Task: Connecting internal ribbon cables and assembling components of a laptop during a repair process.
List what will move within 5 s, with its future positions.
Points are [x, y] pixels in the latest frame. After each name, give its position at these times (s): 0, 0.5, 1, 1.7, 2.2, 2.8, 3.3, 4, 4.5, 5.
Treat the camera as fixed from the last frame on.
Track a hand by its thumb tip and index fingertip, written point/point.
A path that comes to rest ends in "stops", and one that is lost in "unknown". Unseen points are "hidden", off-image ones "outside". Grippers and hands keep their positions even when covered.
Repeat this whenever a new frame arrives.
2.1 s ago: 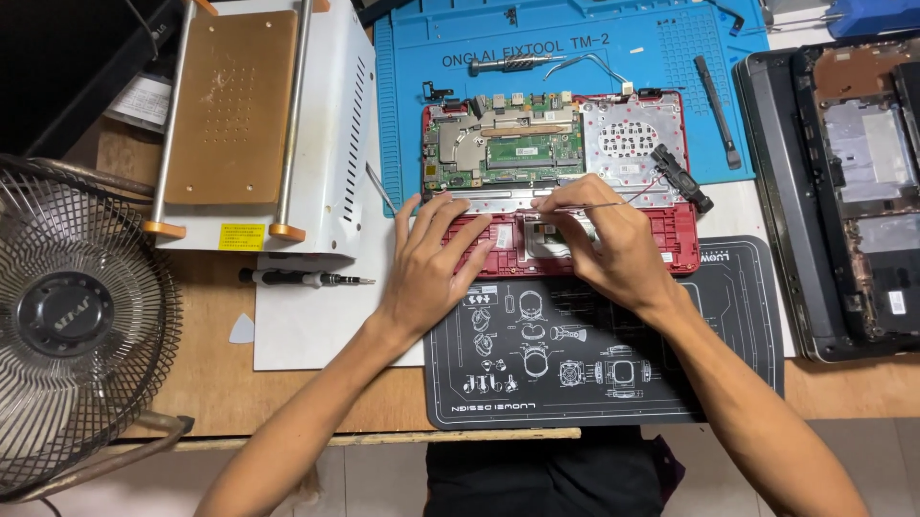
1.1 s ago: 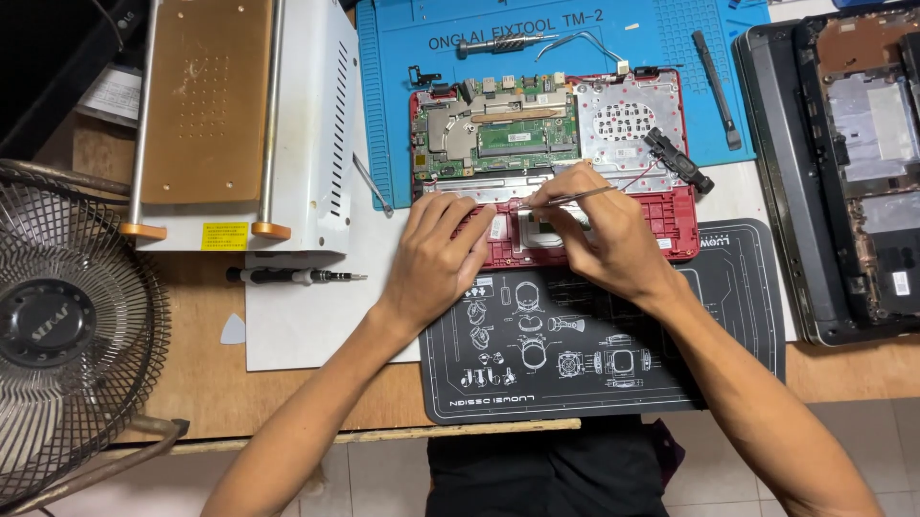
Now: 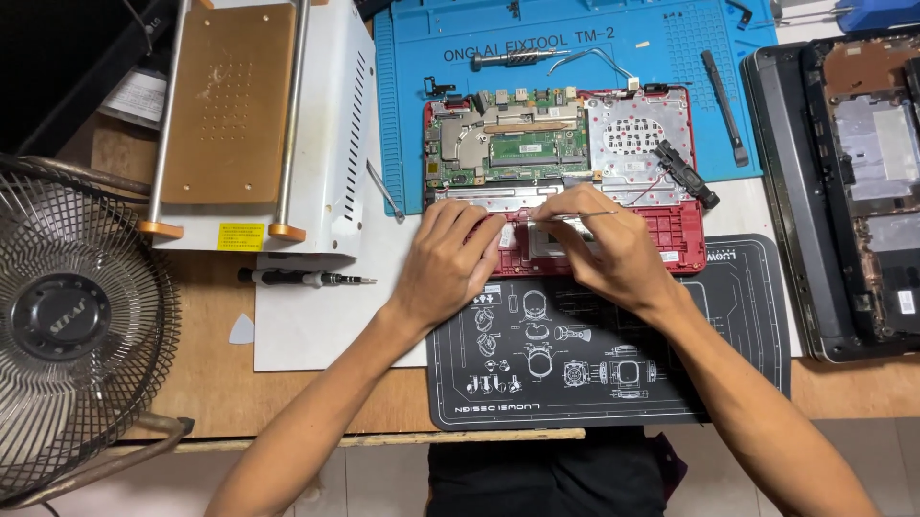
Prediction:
metal tweezers: [572, 215] [573, 196] [575, 188] [571, 201] [575, 195] [573, 196] [571, 205] [583, 199] [602, 194] [607, 194]
right hand: [552, 223]/[540, 219] [549, 210]/[546, 198] [550, 203]/[548, 189] [547, 212]/[544, 202] [545, 208]/[545, 194] [544, 206]/[542, 197] [545, 213]/[542, 208] [551, 205]/[550, 199] [563, 203]/[565, 192] [570, 198]/[573, 191]

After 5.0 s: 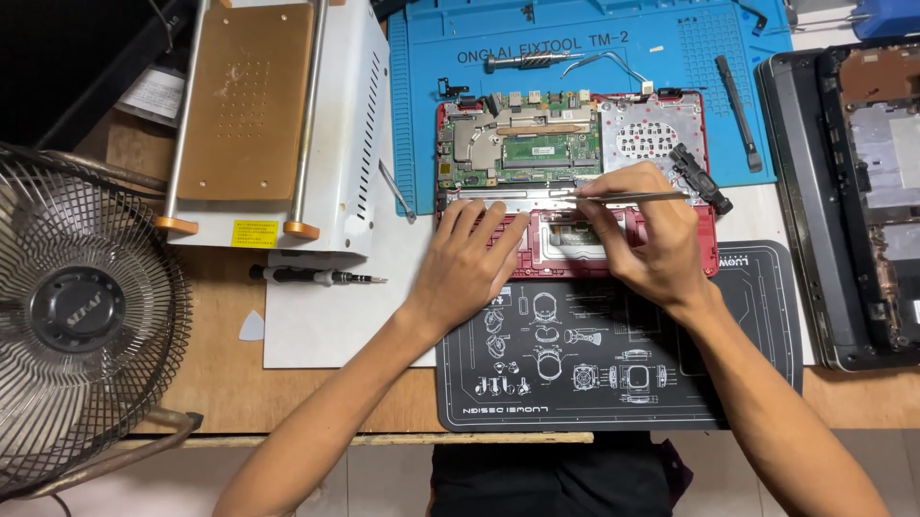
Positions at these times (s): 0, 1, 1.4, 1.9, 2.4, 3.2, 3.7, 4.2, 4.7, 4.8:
metal tweezers: [621, 198] [625, 209] [627, 208] [627, 207] [628, 207] [615, 207] [607, 206] stops
left hand: [517, 240]/[526, 217] [525, 244]/[526, 215] [527, 245]/[526, 215] [528, 244]/[527, 215] [531, 244]/[528, 213] [529, 244]/[528, 215] [529, 245]/[528, 216] [528, 237]/[527, 219] [539, 232]/[533, 217] [540, 230]/[534, 215]
right hand: [583, 202]/[586, 195] [585, 207]/[593, 202] [585, 206]/[593, 199] [584, 208]/[592, 201] [585, 209]/[591, 202] [580, 209]/[581, 203] [581, 210]/[578, 206] stops

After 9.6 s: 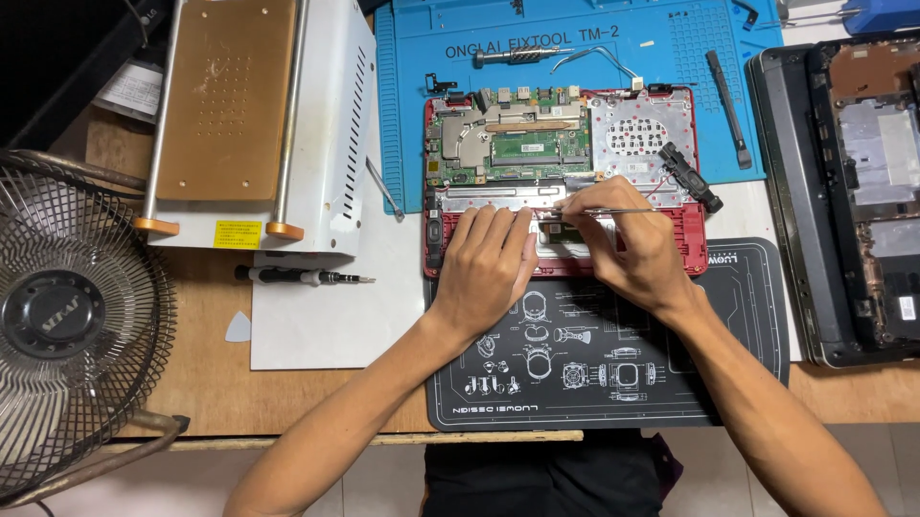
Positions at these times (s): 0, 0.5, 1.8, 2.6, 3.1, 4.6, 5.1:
metal tweezers: [597, 211] [597, 211] [597, 198] [593, 201] [602, 201] [673, 208] [669, 207]
left hand: [530, 233]/[527, 211] [532, 235]/[527, 213] [559, 273]/[519, 208] [561, 273]/[523, 206] [560, 271]/[522, 203] [564, 273]/[546, 204] [563, 274]/[543, 205]
right hand: [572, 213]/[569, 215] [571, 213]/[568, 215] [569, 203]/[568, 200] [565, 206]/[563, 204] [571, 201]/[572, 198] [629, 207]/[637, 203] [631, 206]/[634, 206]

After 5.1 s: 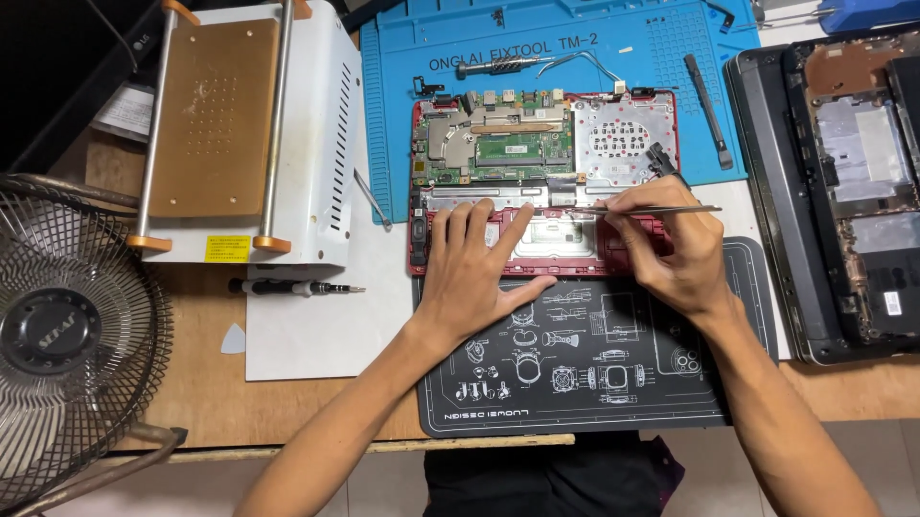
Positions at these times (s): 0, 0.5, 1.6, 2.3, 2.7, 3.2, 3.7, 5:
left hand: [550, 278]/[527, 211] [553, 276]/[530, 210] [578, 270]/[554, 211] [575, 265]/[555, 214] [577, 263]/[556, 213] [577, 262]/[561, 212] stops

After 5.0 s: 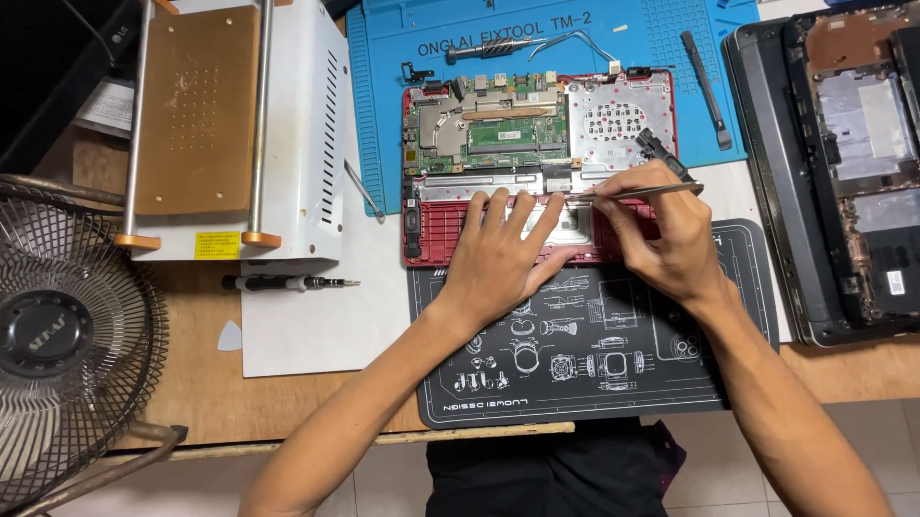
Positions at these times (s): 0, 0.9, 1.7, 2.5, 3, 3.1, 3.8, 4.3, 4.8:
metal tweezers: [637, 192] [712, 161] [707, 141] [700, 147] [686, 152] [686, 153] [684, 143] [655, 159] [640, 174]
left hand: [573, 251]/[557, 202] [579, 267]/[557, 198] [583, 272]/[555, 195] [579, 276]/[549, 195] [559, 266]/[538, 197] stops
right hand: [601, 198]/[603, 196] [669, 175]/[659, 168] [699, 143]/[700, 150] [689, 143]/[687, 178] [668, 151]/[681, 193] [669, 153]/[682, 194] [664, 147]/[674, 138] [651, 161]/[641, 153] [638, 179]/[609, 165]

